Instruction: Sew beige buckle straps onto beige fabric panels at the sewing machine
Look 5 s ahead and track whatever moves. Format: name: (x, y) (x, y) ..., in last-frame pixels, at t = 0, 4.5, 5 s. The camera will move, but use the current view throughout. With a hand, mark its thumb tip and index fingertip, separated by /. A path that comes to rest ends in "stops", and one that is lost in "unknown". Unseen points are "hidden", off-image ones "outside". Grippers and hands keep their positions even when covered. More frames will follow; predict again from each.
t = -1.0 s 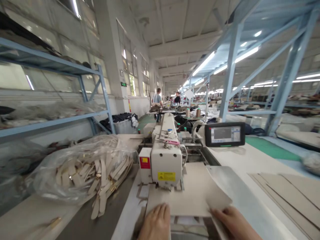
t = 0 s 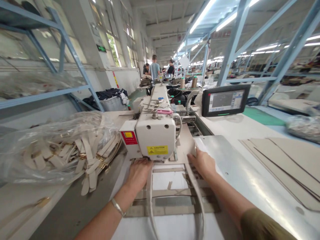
beige fabric panel with handle loop: (175, 153) (172, 159) (172, 159)
right hand: (191, 156)/(195, 154) (178, 190)/(165, 177) (172, 179)/(163, 167)

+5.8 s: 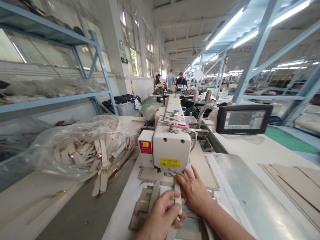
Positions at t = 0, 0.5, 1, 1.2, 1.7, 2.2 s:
beige strap with gold buckle: (178, 207) (175, 214) (172, 214) (171, 216) (172, 218) (174, 218)
left hand: (184, 204)/(180, 198) (183, 215)/(178, 205) (177, 211)/(174, 204) (177, 214)/(173, 207) (173, 210)/(175, 199) (179, 220)/(177, 200)
right hand: (182, 188)/(175, 179) (179, 190)/(174, 183) (177, 189)/(172, 183) (176, 192)/(171, 186) (176, 193)/(171, 181) (212, 234)/(190, 204)

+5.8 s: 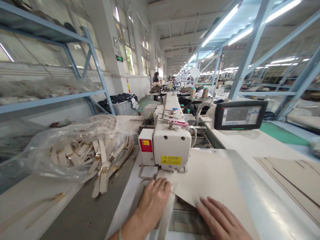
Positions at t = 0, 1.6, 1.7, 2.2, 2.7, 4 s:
beige fabric panel with handle loop: (205, 180) (187, 166) stops
right hand: (213, 226)/(196, 205) (201, 195)/(196, 180) (200, 193)/(196, 180) (205, 189)/(203, 177) (197, 188)/(192, 174) (198, 190)/(194, 176)

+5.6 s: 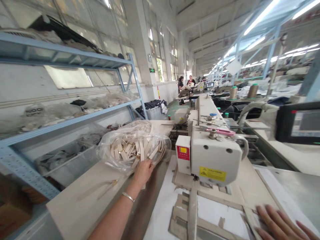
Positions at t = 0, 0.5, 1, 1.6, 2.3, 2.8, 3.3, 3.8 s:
beige strap with gold buckle: (143, 160) (147, 168) (229, 237) (227, 232) (227, 233) (220, 237) outside (220, 238)
left hand: (153, 166)/(153, 166) (148, 166)/(146, 164) unknown

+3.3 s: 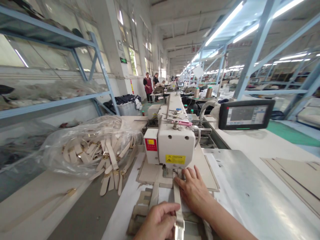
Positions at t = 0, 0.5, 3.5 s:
right hand: (180, 188)/(175, 180) (209, 203)/(188, 187) outside

